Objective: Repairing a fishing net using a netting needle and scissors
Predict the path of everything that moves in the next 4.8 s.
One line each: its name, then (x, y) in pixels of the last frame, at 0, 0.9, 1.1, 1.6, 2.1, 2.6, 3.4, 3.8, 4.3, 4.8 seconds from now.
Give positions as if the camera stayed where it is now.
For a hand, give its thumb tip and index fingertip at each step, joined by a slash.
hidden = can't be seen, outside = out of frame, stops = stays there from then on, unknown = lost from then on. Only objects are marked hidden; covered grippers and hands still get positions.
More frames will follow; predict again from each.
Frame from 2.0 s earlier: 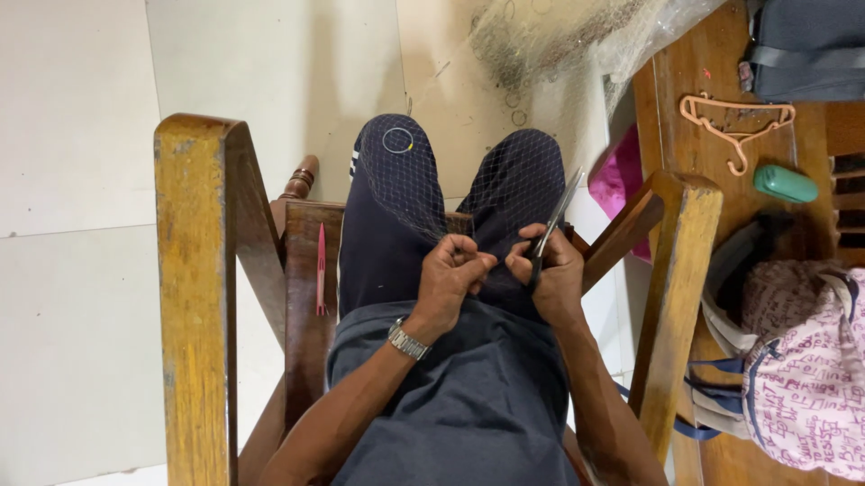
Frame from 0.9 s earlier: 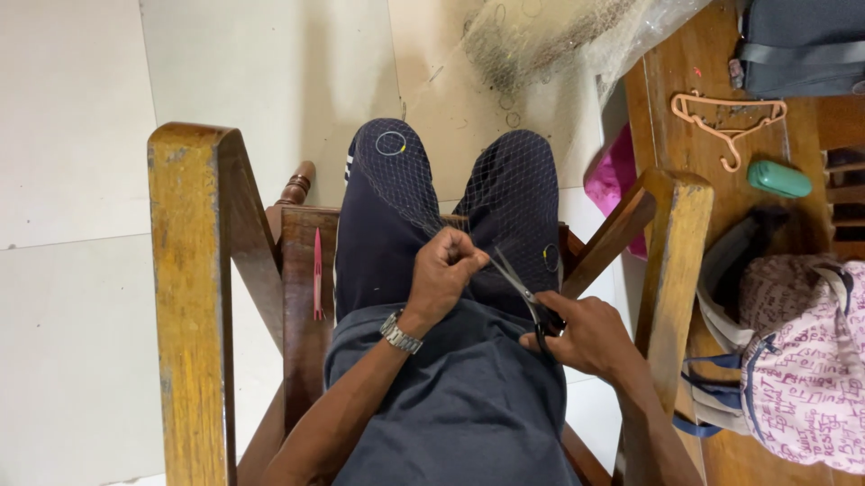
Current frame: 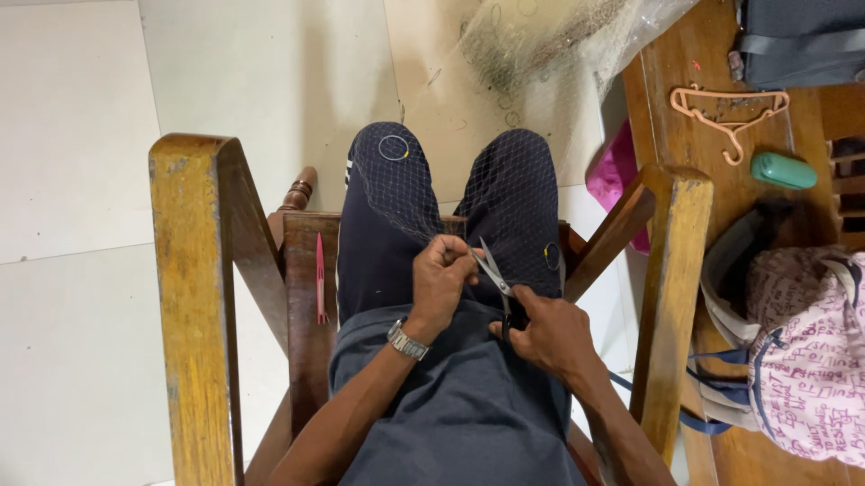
black-handled metal scissors: (504, 289) (506, 281) (506, 283) (523, 294) (553, 291) (557, 268) (539, 279) (536, 262) (534, 253) (553, 242)
left hand: (475, 259)/(466, 251) (475, 254)/(469, 247) (475, 254)/(469, 246) (471, 258)/(464, 250) (476, 284)/(465, 263) (482, 279)/(467, 255) (484, 272)/(470, 247) (488, 273)/(474, 249) (491, 274)/(479, 250) (501, 276)/(483, 251)
right hand: (495, 329)/(512, 293) (508, 323)/(520, 279) (510, 324)/(520, 278) (509, 335)/(522, 301) (534, 339)/(529, 306) (523, 307)/(532, 273) (512, 322)/(529, 289) (502, 277)/(523, 254) (500, 272)/(514, 254) (512, 266)/(528, 244)

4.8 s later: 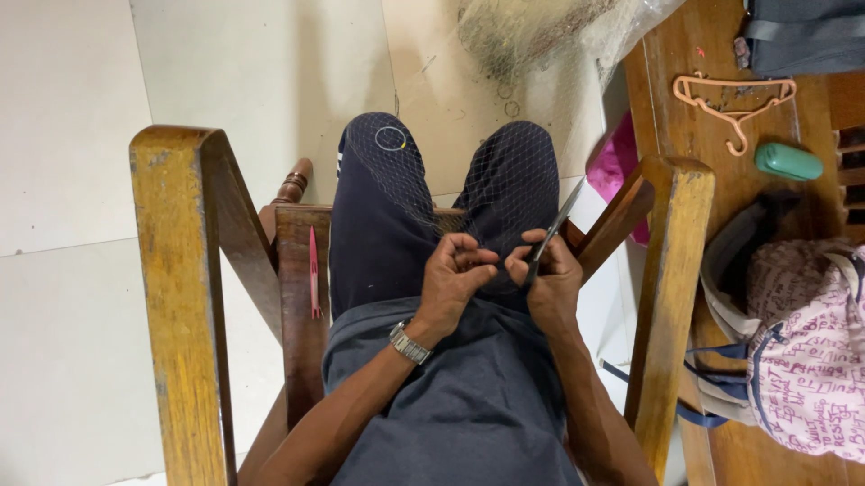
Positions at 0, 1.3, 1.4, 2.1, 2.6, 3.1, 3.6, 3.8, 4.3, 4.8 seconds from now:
black-handled metal scissors: (549, 235) (537, 301) (531, 301) (520, 289) (540, 284) (538, 293) (538, 281) (497, 283) (507, 299) (515, 291)
left hand: (496, 270)/(477, 244) (495, 255)/(478, 239) (495, 256)/(477, 240) (496, 254)/(482, 241) (498, 255)/(480, 243) (496, 256)/(479, 242) (448, 256)/(451, 255) (434, 270)/(437, 271) stops
right hand: (507, 259)/(524, 237) (523, 342)/(533, 311) (519, 345)/(531, 312) (508, 328)/(527, 297) (519, 315)/(535, 290) (517, 334)/(533, 305) (509, 316)/(523, 274) (479, 319)/(489, 270) (484, 341)/(492, 295) (492, 335)/(498, 292)

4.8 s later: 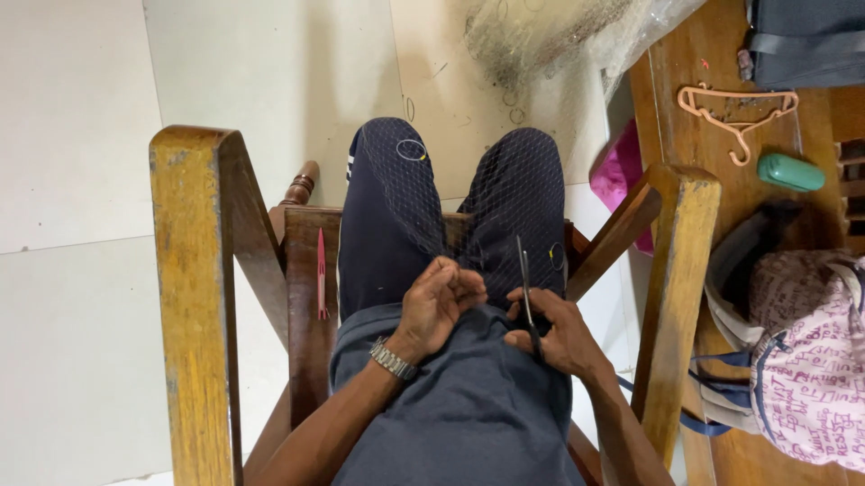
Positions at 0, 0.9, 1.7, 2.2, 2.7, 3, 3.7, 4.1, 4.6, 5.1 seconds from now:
black-handled metal scissors: (526, 296) (521, 229) (479, 306) (528, 316) (483, 311) (481, 323) (475, 324) (470, 299) stops
translucent fishing net with rings: (511, 163) (513, 156) (531, 150) (546, 150) (535, 150) (517, 159) (508, 159) (501, 159) (502, 163) (503, 166)
left hand: (450, 269)/(453, 277) (459, 275)/(457, 271) (465, 248)/(468, 254) (453, 181)/(450, 180) (337, 179)/(348, 183) (380, 233)/(376, 238) (404, 256)/(399, 264) (365, 211)/(365, 243) (408, 230)/(421, 225) (420, 225)/(432, 211)
right hand: (503, 338)/(508, 296) (492, 266)/(502, 238) (473, 354)/(476, 303) (519, 370)/(509, 328) (481, 362)/(471, 299) (481, 373)/(475, 310) (470, 369)/(465, 308) (464, 350)/(465, 284) (464, 348)/(467, 282) (467, 352)/(468, 289)

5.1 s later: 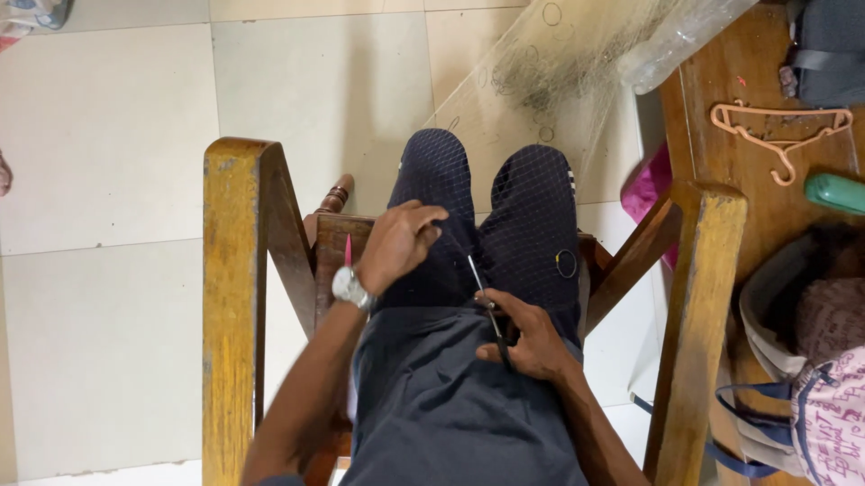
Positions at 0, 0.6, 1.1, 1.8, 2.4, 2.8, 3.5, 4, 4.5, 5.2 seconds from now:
black-handled metal scissors: (488, 305) (507, 292) (510, 290) (529, 275) (508, 283) (541, 272) (539, 278) (514, 292) (495, 282) (481, 270)
translucent fishing net with rings: (518, 175) (520, 173) (523, 172) (531, 171) (526, 170) (531, 171) (552, 172) (543, 171) stops
left hand: (437, 230)/(449, 217) (456, 231)/(462, 234) (466, 242)/(473, 233) (461, 232)/(465, 234) (463, 227)/(466, 232) (470, 231)/(471, 233) (487, 235)/(494, 236) (472, 226)/(478, 228) stops
right hand: (476, 354)/(480, 293) (487, 342)/(488, 286) (489, 337)/(492, 282) (504, 320)/(503, 268) (497, 317)/(486, 303) (519, 309)/(527, 285) (519, 313)/(525, 289) (514, 319)/(492, 314) (504, 292)/(469, 300) (474, 280)/(461, 283)

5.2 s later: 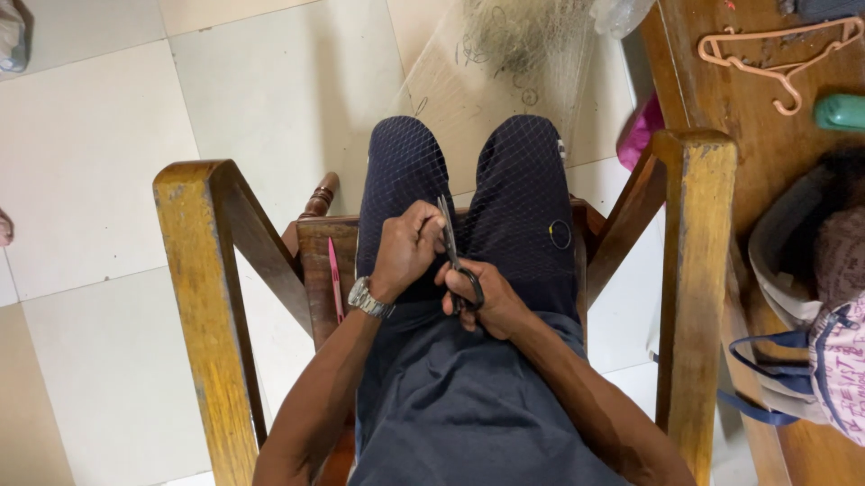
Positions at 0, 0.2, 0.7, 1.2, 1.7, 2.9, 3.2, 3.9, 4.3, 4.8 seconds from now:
black-handled metal scissors: (456, 262) (480, 272) (490, 280) (479, 282) (469, 275) (453, 263) (491, 265) (479, 281) (460, 269) (495, 256)
translucent fishing net with rings: (506, 149) (501, 150) (498, 151) (494, 151) (489, 152) stops
left hand: (442, 217)/(443, 223) (432, 216)/(438, 215) (429, 228)/(438, 226) (426, 220)/(432, 224) (426, 219)/(430, 223) (422, 224)/(428, 227) (428, 216)/(432, 215) (411, 272)/(415, 274) (443, 267)/(443, 257) (418, 255)/(422, 254)
right hand: (447, 274)/(438, 277) (480, 285)/(455, 286) (484, 306)/(471, 303) (472, 314)/(469, 309) (457, 305)/(459, 302) (441, 291)/(444, 285) (471, 303)/(470, 272) (455, 327)/(457, 277) (438, 326)/(443, 268) (469, 308)/(474, 252)

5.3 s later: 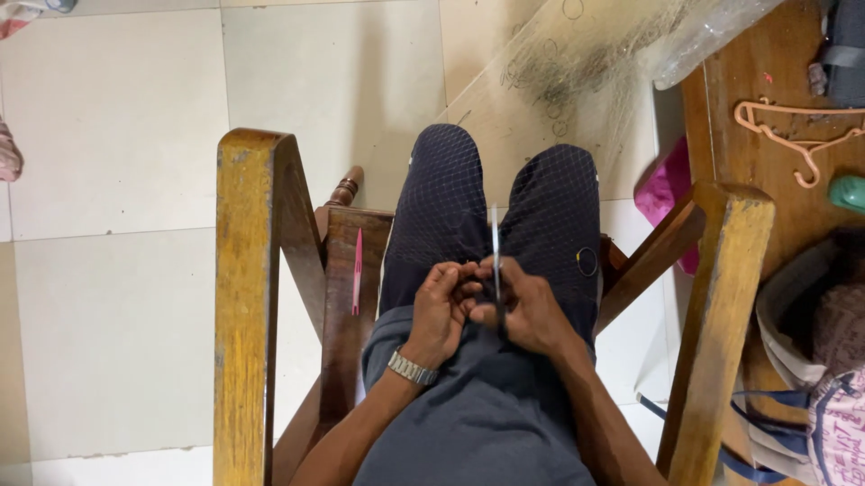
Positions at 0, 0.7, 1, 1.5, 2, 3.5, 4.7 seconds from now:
black-handled metal scissors: (497, 273) (499, 282) (504, 277) (506, 277) (500, 274) (562, 275) (564, 275)
translucent fishing net with rings: (538, 171) (540, 172) (535, 172) (536, 173) (527, 174) (580, 174) (566, 175)
left hand: (454, 269)/(457, 271) (450, 274)/(447, 275) (472, 233)/(451, 218) (441, 232)/(436, 237) (432, 231)/(430, 233) (457, 232)/(457, 222) (473, 226)/(471, 209)
right hand: (470, 318)/(480, 269) (475, 323)/(483, 276) (477, 316)/(484, 271) (481, 312)/(486, 271) (476, 310)/(482, 274) (541, 310)/(530, 262) (537, 313)/(531, 267)

